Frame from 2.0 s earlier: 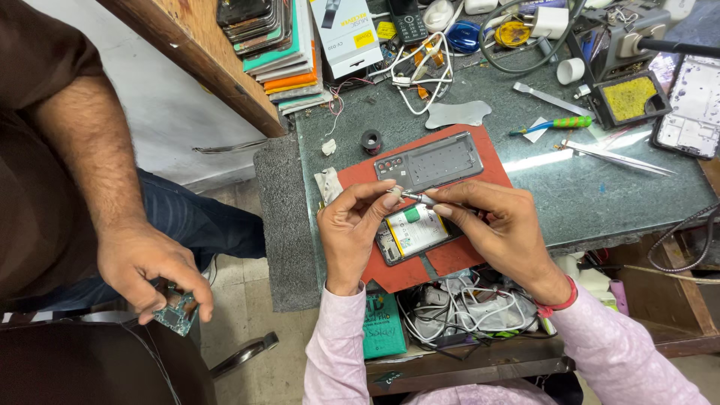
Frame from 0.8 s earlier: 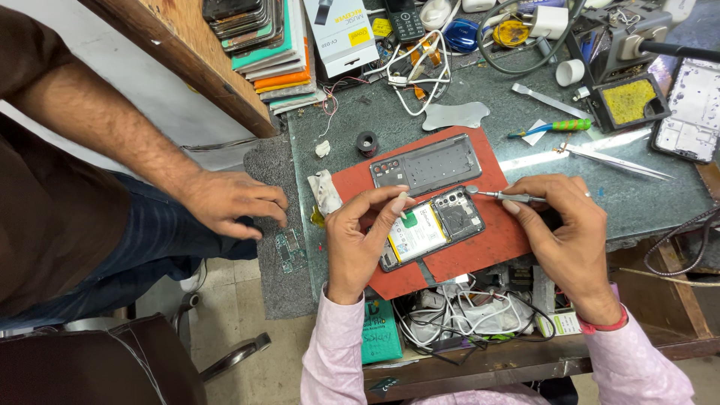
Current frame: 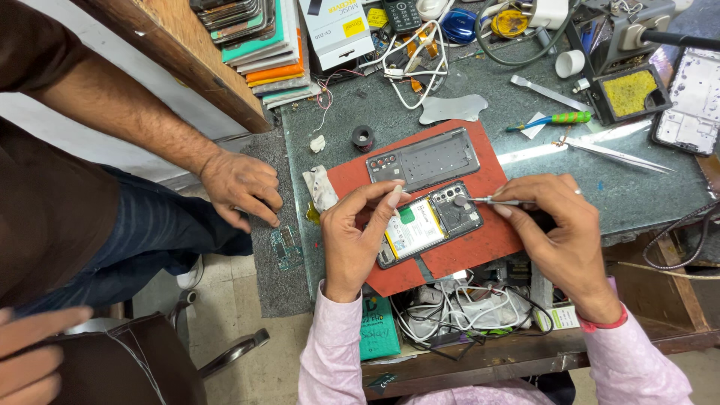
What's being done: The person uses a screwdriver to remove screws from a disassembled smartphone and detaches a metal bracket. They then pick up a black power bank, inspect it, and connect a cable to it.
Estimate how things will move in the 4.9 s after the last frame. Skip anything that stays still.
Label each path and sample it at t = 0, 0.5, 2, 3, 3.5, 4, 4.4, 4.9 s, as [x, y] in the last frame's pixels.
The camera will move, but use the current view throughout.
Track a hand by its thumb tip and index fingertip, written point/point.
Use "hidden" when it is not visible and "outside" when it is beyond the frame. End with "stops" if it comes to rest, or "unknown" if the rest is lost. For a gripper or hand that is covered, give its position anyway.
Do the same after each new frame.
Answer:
precision screwdriver: [502, 201] [507, 201] [472, 208] [457, 205] hidden hidden hidden [424, 211]
right hand: [503, 209]/[500, 197] [506, 206]/[504, 196] [484, 209]/[480, 203] [490, 236]/[456, 208] [462, 231]/[441, 215] [448, 230]/[432, 216] [463, 214]/[447, 196] [462, 223]/[431, 204]

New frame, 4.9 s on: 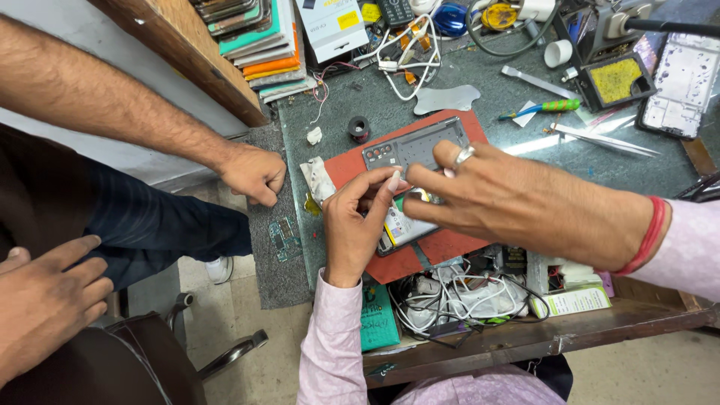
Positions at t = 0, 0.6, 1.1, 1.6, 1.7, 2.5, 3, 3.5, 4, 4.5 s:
precision screwdriver: [419, 195] [436, 184] [438, 184] [443, 182] [436, 186] [450, 199] [439, 191] [497, 158] [519, 158] [507, 173]
right hand: [456, 206]/[425, 188] [451, 200]/[429, 179] [458, 205]/[423, 184] [461, 203]/[433, 182] [464, 206]/[429, 189] [470, 196]/[422, 167] [440, 202]/[418, 154] [490, 174]/[504, 115] [507, 167]/[540, 113] [497, 180]/[524, 142]

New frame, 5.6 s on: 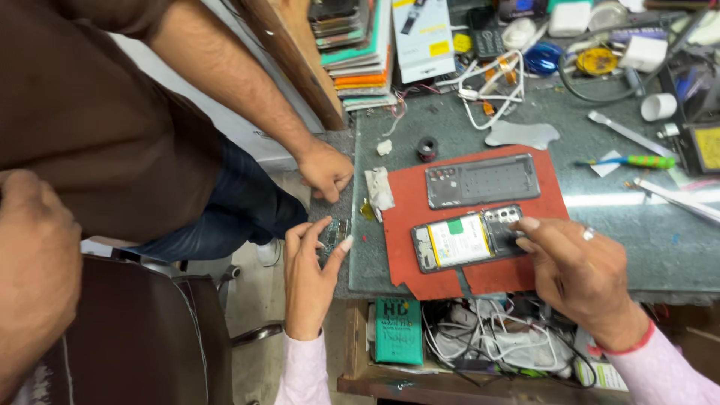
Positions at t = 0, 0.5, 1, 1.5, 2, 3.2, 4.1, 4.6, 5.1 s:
precision screwdriver: [519, 234] [543, 224] [556, 213] [561, 221] [552, 218] [537, 206] [530, 224] [534, 219] [535, 209]
small green circuit board: [333, 239] [327, 231] [372, 185] [526, 68] [532, 76] stops
left hand: [347, 239]/[325, 214] [339, 243]/[319, 215] [379, 205]/[372, 172] [534, 56]/[534, 18] [511, 101]/[520, 76] [464, 228]/[467, 209] stops
right hand: [536, 239]/[535, 220] [533, 226]/[553, 205] [538, 220]/[570, 194] [543, 224]/[579, 196] [535, 228]/[567, 194] [539, 217]/[530, 182] [529, 226]/[517, 206] [554, 222]/[529, 192] [542, 228]/[537, 193]

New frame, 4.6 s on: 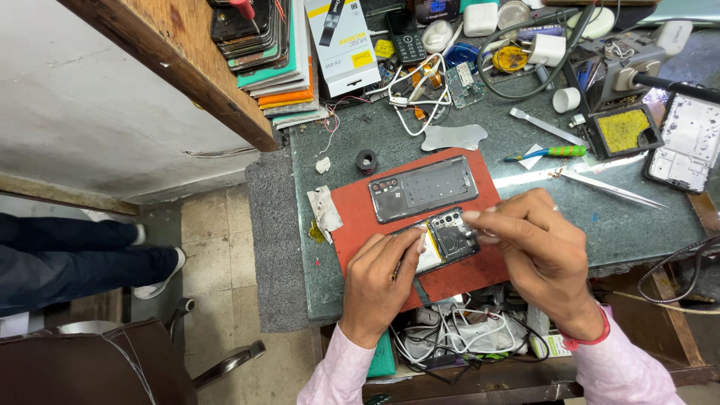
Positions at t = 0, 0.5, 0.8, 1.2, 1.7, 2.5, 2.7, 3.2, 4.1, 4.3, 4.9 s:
precision screwdriver: [479, 233] [479, 224] [482, 226] [482, 228] [479, 229] [476, 231] [484, 222] [506, 229] [482, 249] [491, 246] [480, 255]
right hand: [497, 233]/[471, 209] [487, 240]/[478, 210] [492, 232]/[478, 207] [496, 231]/[480, 205] [498, 233]/[478, 207] [484, 229]/[473, 192] [483, 231]/[481, 183] [495, 239]/[511, 190] [488, 257]/[477, 230] [491, 248]/[489, 223] [484, 240]/[478, 227]

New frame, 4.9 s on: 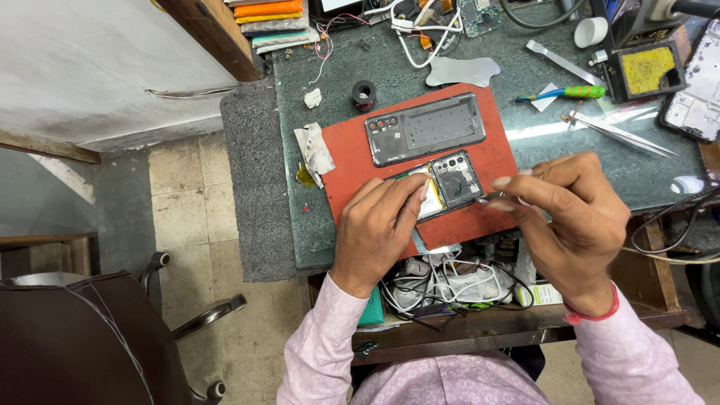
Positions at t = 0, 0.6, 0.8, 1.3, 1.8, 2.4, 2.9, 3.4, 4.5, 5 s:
precision screwdriver: [497, 197] [501, 190] [503, 186] [506, 185] [524, 176] [510, 177] [494, 187] [486, 191] [478, 202] [487, 186]
right hand: [501, 181]/[500, 165] [505, 189]/[502, 163] [526, 184]/[511, 157] [501, 187]/[505, 159] [519, 177]/[547, 126] [506, 181]/[527, 133] [488, 193]/[501, 157] [489, 205]/[485, 175] [486, 199]/[480, 179] [501, 193]/[495, 156]

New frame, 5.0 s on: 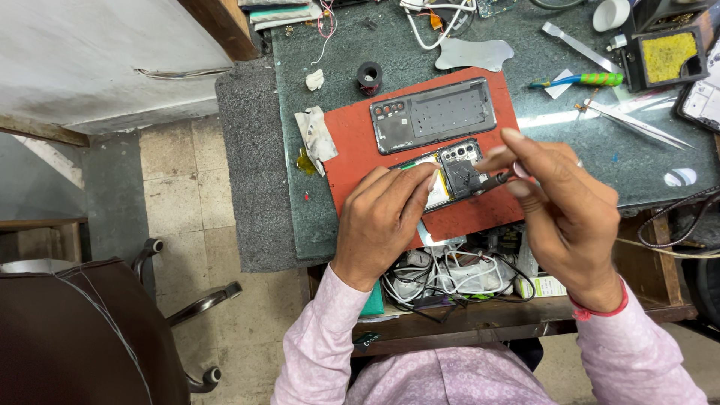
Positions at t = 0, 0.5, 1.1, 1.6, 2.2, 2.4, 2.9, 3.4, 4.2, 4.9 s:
precision screwdriver: [501, 178] [511, 169] [493, 173] [477, 186] [470, 184] [466, 191] [478, 188] [466, 185] [472, 189] [515, 160]
right hand: [514, 185]/[512, 146] [509, 175]/[529, 118] [493, 175]/[509, 128] [463, 194]/[480, 159] [486, 200]/[467, 170] [482, 190]/[465, 163] [491, 181]/[466, 157] [477, 191]/[461, 161] [483, 183]/[466, 158] [516, 161]/[555, 121]

